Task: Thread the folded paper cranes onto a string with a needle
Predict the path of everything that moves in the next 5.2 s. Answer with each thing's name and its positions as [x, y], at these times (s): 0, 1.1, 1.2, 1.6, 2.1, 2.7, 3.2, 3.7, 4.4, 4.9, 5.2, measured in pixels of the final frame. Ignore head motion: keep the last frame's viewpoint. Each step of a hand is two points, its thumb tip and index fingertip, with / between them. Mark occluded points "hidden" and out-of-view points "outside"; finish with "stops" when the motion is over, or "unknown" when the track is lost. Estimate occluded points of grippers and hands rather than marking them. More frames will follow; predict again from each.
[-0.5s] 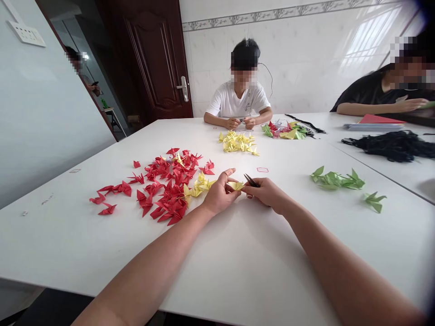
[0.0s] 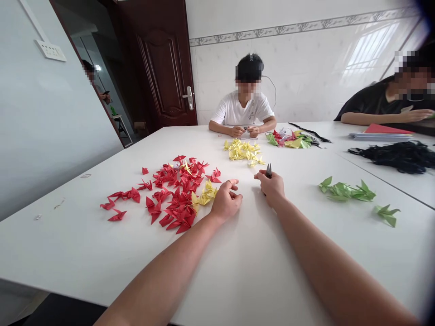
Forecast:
black thread snips: [268, 172] [265, 179] [265, 181] [262, 183] [260, 184] [254, 193] [254, 192] [254, 192] [256, 188] [257, 185] [277, 180]
yellow paper crane: hidden [247, 187] [248, 187] [247, 188] [243, 188] [238, 188] [239, 188] [239, 188] [240, 190] [247, 195] [253, 171]
left hand: [242, 196]/[241, 184] [241, 188]/[245, 188] [244, 191]/[248, 191] [243, 194]/[247, 187] [246, 192]/[245, 183] [238, 191]/[239, 184] [239, 191]/[240, 185] [240, 192]/[240, 186] [241, 193]/[241, 187] [242, 199]/[245, 187] [235, 195]/[240, 185]
right hand: [257, 174]/[257, 173] [256, 181]/[253, 191] [253, 182]/[253, 191] [252, 185]/[253, 191] [247, 185]/[247, 189] [245, 191]/[244, 198] [246, 191]/[246, 199] [246, 191]/[246, 199] [247, 190]/[246, 192] [253, 193]/[255, 196] [263, 177]/[265, 176]

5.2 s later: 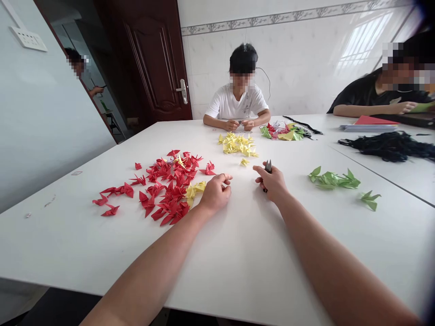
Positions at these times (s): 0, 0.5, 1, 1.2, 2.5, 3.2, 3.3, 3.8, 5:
black thread snips: [268, 171] [264, 172] [262, 173] [261, 173] [258, 173] [257, 173] [255, 173] [240, 184] [240, 185]
yellow paper crane: [202, 187] [202, 187] [212, 183] [213, 185] [220, 197] [227, 190] [227, 185] stops
left hand: [227, 187]/[232, 177] [202, 177]/[205, 177] [209, 181]/[214, 182] [204, 183]/[213, 176] [212, 196]/[221, 195] [223, 187]/[225, 187] [223, 183]/[224, 182] [225, 180]/[226, 171] [227, 182]/[230, 174]
right hand: [254, 169]/[256, 168] [253, 173]/[254, 172] [252, 174]/[252, 173] [252, 174]/[252, 174] [251, 176]/[249, 175] [249, 174]/[247, 177] [248, 170]/[243, 175] [233, 185]/[230, 186] [237, 186]/[230, 186]

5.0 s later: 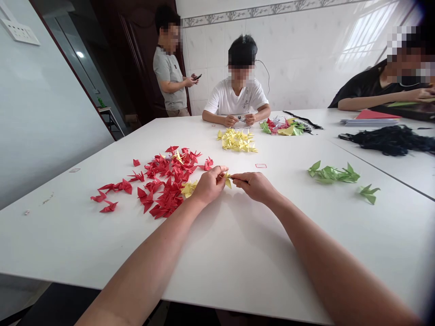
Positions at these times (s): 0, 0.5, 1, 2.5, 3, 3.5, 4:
black thread snips: [239, 180] [242, 176] [251, 166] [242, 176] [247, 176] [243, 178] [241, 179]
yellow paper crane: [228, 181] [230, 181] [240, 168] [251, 150] stops
left hand: [226, 178]/[229, 169] [228, 181]/[232, 172] [205, 168]/[210, 165] [231, 178]/[231, 171] [229, 173]/[228, 170] [224, 176]/[229, 168] [224, 179]/[232, 171]
right hand: [235, 181]/[229, 181] [235, 179]/[236, 181] [245, 175]/[247, 175] [234, 177]/[233, 180] [243, 164]/[236, 170] [236, 173]/[234, 181] [234, 181]/[236, 186]

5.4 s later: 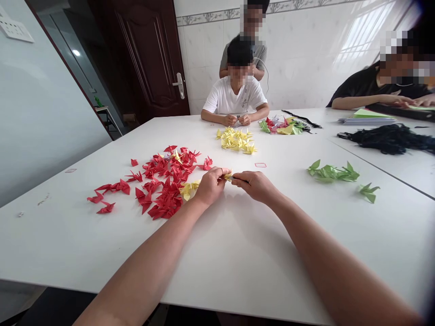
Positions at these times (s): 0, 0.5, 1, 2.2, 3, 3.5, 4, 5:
black thread snips: [241, 179] [241, 179] [242, 176] [254, 169] [243, 175] [239, 178] stops
left hand: [225, 178]/[232, 173] [226, 178]/[231, 172] [230, 180]/[233, 172] [195, 182]/[194, 182] [227, 172]/[227, 168] [227, 174]/[229, 172] [227, 175]/[229, 174] [227, 176]/[228, 177]
right hand: [234, 180]/[234, 187] [234, 179]/[234, 185] [232, 178]/[233, 177] [245, 171]/[246, 172] [238, 171]/[234, 173] [231, 180]/[228, 183] stops

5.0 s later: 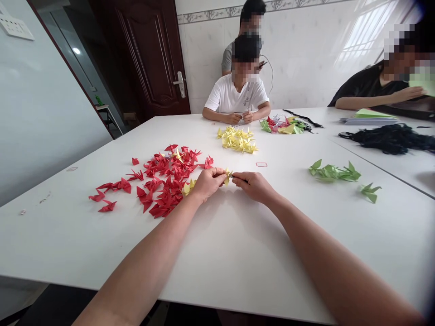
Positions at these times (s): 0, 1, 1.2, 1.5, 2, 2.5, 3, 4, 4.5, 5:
black thread snips: [240, 179] [240, 181] [259, 172] [260, 173] [253, 174] [247, 175] [240, 178] [241, 179] [242, 179] [245, 173]
yellow paper crane: [228, 177] [233, 189] [242, 163] hidden hidden hidden hidden hidden hidden hidden
yellow paper crane: hidden hidden hidden hidden [222, 180] [234, 178] [228, 177] stops
left hand: [228, 175]/[230, 176] [221, 173]/[223, 171] [205, 166]/[209, 163] [198, 184]/[197, 180] [219, 180]/[222, 181] [235, 179]/[234, 179] [230, 174]/[229, 172] [231, 176]/[232, 175] stops
right hand: [234, 180]/[231, 183] [236, 185]/[238, 189] [246, 171]/[247, 172] [247, 169]/[250, 171] [242, 174]/[242, 176] [236, 176]/[236, 177] [233, 177]/[234, 185] [235, 178]/[238, 188] [235, 179]/[239, 189] [235, 175]/[235, 174]

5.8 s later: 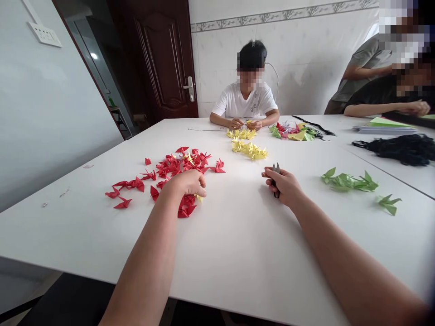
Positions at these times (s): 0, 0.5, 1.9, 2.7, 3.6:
black thread snips: [276, 176] [266, 184] [250, 186] [250, 185] [257, 180]
yellow paper crane: [200, 197] [231, 184] [238, 184] [239, 184] [242, 177]
left hand: [202, 195]/[204, 191] [231, 182]/[233, 182] [242, 187]/[243, 174] [243, 187]/[244, 175] [245, 181]/[239, 162]
right hand: [263, 170]/[265, 171] [260, 168]/[254, 173] [246, 188]/[242, 190] [247, 188]/[243, 190] [249, 181]/[248, 184]

